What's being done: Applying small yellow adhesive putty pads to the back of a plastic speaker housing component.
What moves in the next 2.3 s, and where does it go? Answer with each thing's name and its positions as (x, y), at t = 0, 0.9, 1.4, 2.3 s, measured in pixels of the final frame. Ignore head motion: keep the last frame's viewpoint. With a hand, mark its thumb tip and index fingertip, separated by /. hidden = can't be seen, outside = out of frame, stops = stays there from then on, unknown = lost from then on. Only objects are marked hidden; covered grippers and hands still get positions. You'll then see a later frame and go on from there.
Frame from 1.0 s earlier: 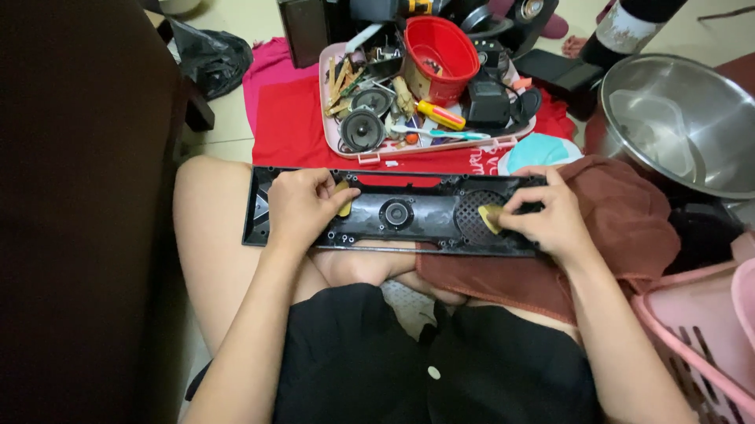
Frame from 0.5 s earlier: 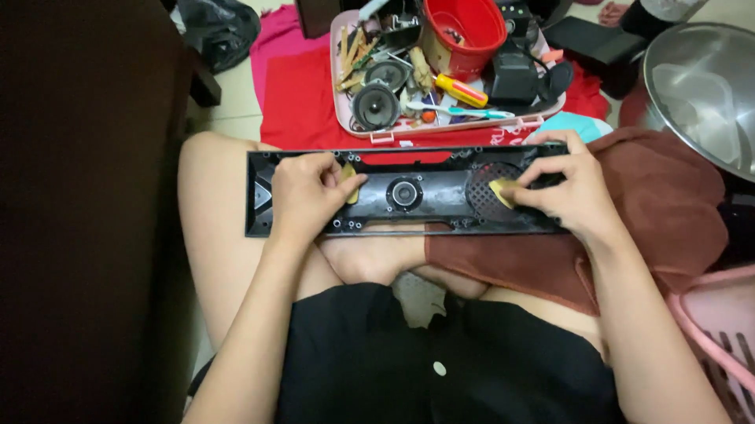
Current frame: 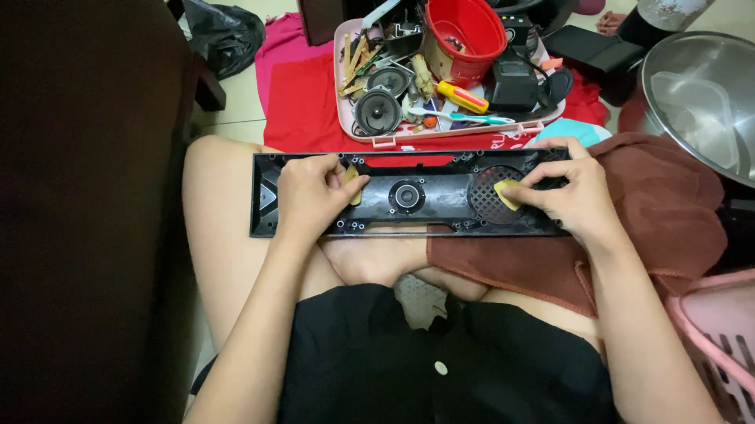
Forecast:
small yellow putty pad: (354, 186) (308, 199) (325, 204) (327, 202)
left hand: (362, 184)/(339, 190) (306, 193)/(297, 187) (326, 199)/(319, 198) (320, 204)/(310, 207)

